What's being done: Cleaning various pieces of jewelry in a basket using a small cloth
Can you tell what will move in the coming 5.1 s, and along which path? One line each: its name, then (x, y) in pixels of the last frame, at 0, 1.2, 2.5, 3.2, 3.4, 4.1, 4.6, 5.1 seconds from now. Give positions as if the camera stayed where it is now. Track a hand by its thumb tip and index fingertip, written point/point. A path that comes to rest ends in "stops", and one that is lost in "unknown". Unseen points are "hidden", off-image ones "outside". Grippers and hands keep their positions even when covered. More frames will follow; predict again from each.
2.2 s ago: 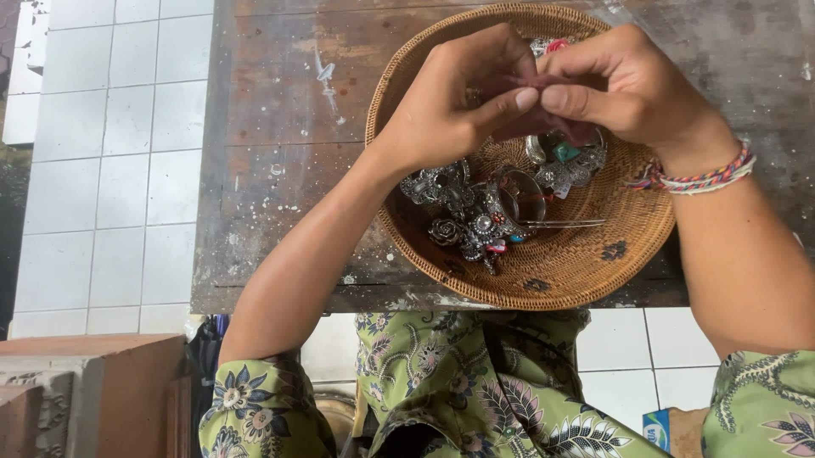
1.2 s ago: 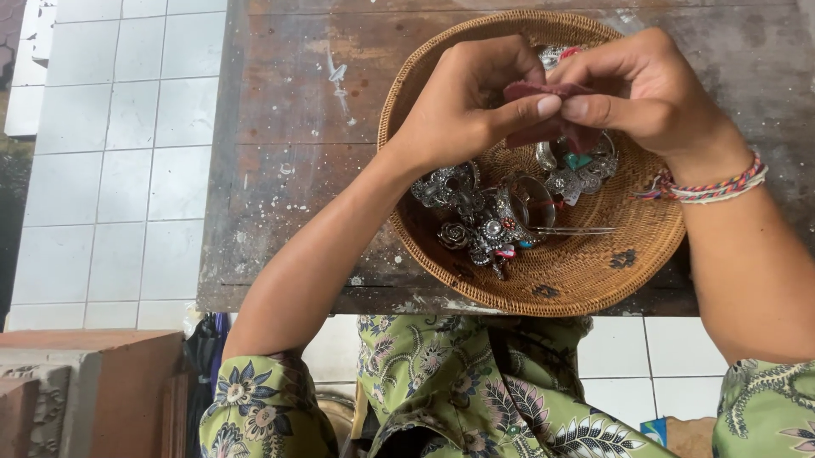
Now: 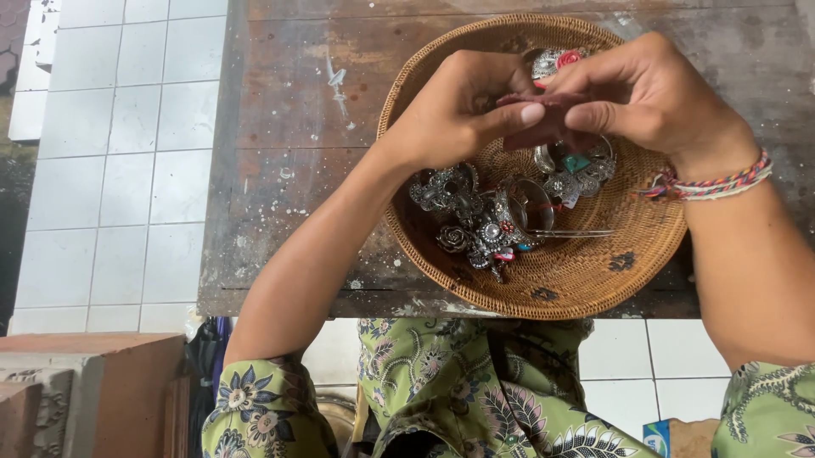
left hand: (545, 111)/(526, 119) (535, 98)/(518, 113) (534, 95)/(522, 118) (536, 112)/(520, 120) (530, 105)/(524, 114) (539, 103)/(522, 115) (522, 94)/(517, 118) (524, 104)/(518, 121)
right hand: (561, 118)/(554, 122) (540, 117)/(559, 136) (556, 106)/(557, 139) (552, 119)/(551, 124) (563, 117)/(556, 124) (550, 116)/(551, 125) (569, 98)/(557, 109) (566, 116)/(558, 121)

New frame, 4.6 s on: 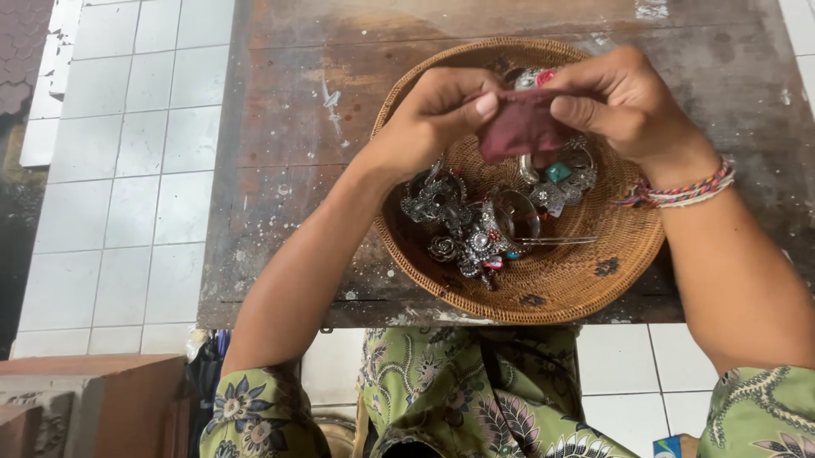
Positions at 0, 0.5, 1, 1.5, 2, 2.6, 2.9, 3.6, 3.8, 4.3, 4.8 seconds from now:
small maroon cloth: (522, 125) (520, 131) (524, 119) (524, 127) (520, 122) (508, 124) (512, 117) (517, 110) (521, 108) (520, 97) (516, 112)
left hand: (502, 110)/(499, 132) (503, 119)/(499, 134) (511, 123)/(512, 127) (512, 111)/(521, 113) (499, 102)/(546, 88) (501, 84)/(525, 78) (487, 79)/(530, 56) (488, 79)/(528, 67) (506, 102)/(534, 75) (503, 99)/(537, 68) (515, 113)/(511, 94)
right hand: (547, 113)/(538, 123) (545, 129)/(539, 134) (548, 119)/(537, 129) (543, 131)/(542, 135) (537, 122)/(560, 125) (526, 131)/(520, 129) (542, 122)/(536, 120) (559, 111)/(544, 103) (554, 111)/(539, 97) (540, 115)/(550, 102) (526, 133)/(519, 127)

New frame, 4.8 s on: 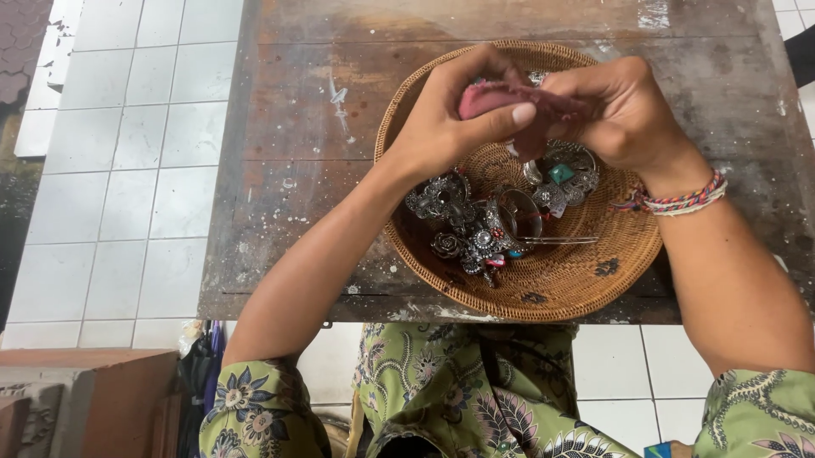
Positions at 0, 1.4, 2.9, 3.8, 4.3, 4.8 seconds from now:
small maroon cloth: (525, 109) (530, 99) (509, 59) (501, 30) (507, 74) (487, 48)
silver bangle with multicolored stones: hidden hidden (532, 99) (541, 77) (536, 98) (522, 105)
left hand: (526, 109)/(521, 91) (521, 95)/(530, 97) (497, 64)/(495, 84) (500, 72)/(516, 53) (500, 85)/(497, 59) (490, 77)/(487, 82)
right hand: (533, 131)/(527, 125) (554, 128)/(543, 108) (547, 124)/(547, 75) (547, 98)/(570, 65) (539, 118)/(556, 91) (517, 150)/(527, 58)

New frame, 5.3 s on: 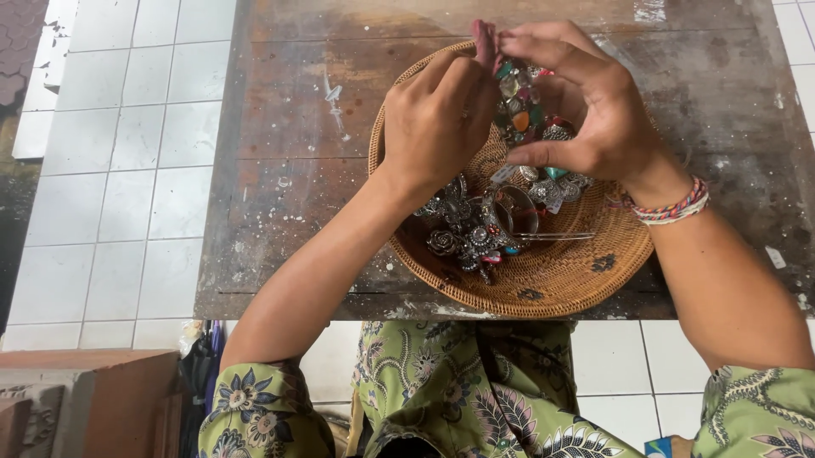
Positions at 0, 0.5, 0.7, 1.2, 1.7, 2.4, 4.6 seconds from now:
small maroon cloth: (484, 45) (469, 49) (480, 43) (479, 64) (475, 51) (478, 53) hidden
left hand: (483, 71)/(471, 88) (477, 79)/(470, 101) (479, 68)/(470, 91) (483, 79)/(469, 117) (481, 76)/(476, 85) (496, 70)/(483, 81) (469, 34)/(478, 58)

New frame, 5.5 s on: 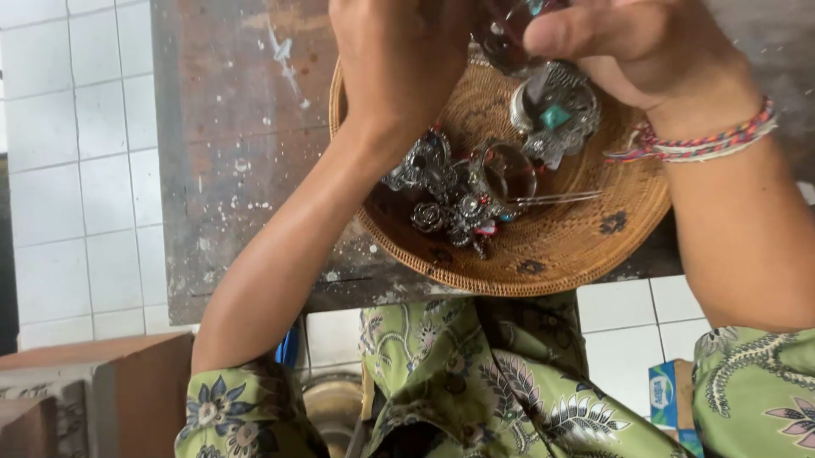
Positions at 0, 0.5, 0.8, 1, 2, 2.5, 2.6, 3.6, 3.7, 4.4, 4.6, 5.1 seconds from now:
small maroon cloth: hidden (475, 47) (494, 65) (480, 48) (488, 61) (486, 69) (485, 68) (466, 30) (471, 33) (452, 10) stops
left hand: outside/(422, 45) (461, 39)/(469, 60) (461, 35)/(455, 62) (459, 40)/(444, 67) (459, 64)/(436, 85) (448, 43)/(448, 54) (450, 45)/(452, 50) (465, 33)/(452, 57) (463, 33)/(450, 58) (465, 29)/(445, 62) (465, 33)/(444, 60) (446, 25)/(449, 54)

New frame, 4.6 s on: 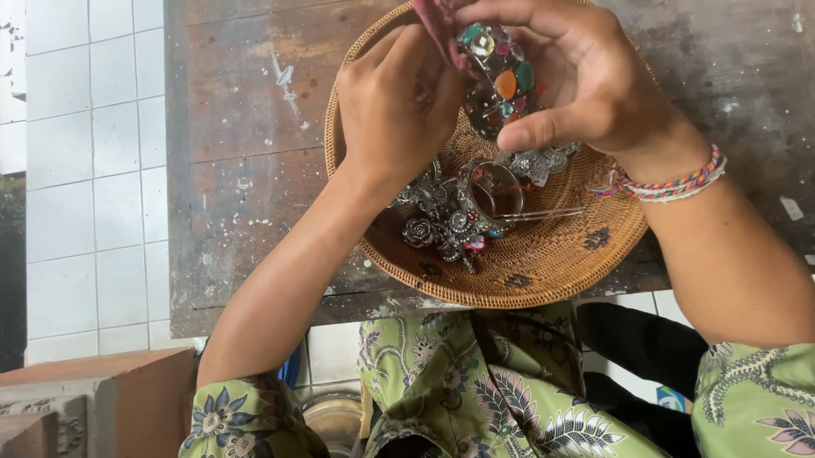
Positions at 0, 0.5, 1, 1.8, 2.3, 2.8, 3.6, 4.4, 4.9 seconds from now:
small maroon cloth: (441, 28) (437, 33) (443, 32) (449, 27) (452, 17) (445, 24) (449, 28) (442, 55) (439, 59)
silver bangle with multicolored stones: (497, 79) (491, 83) (489, 82) (493, 74) (499, 63) (488, 66) (489, 59) (493, 70) (495, 76)
left hand: (454, 50)/(434, 76) (435, 44)/(438, 71) (442, 48)/(435, 76) (438, 50)/(436, 76) (445, 63)/(430, 88) (445, 64)/(433, 87) (449, 37)/(464, 45) (444, 52)/(426, 81) (444, 51)/(423, 89)
right hand: (504, 145)/(466, 20) (499, 144)/(459, 25) (496, 141)/(456, 15) (489, 130)/(451, 12) (501, 122)/(460, 1) (492, 117)/(453, 21) (491, 118)/(459, 13) (497, 125)/(457, 20) (500, 132)/(454, 30)

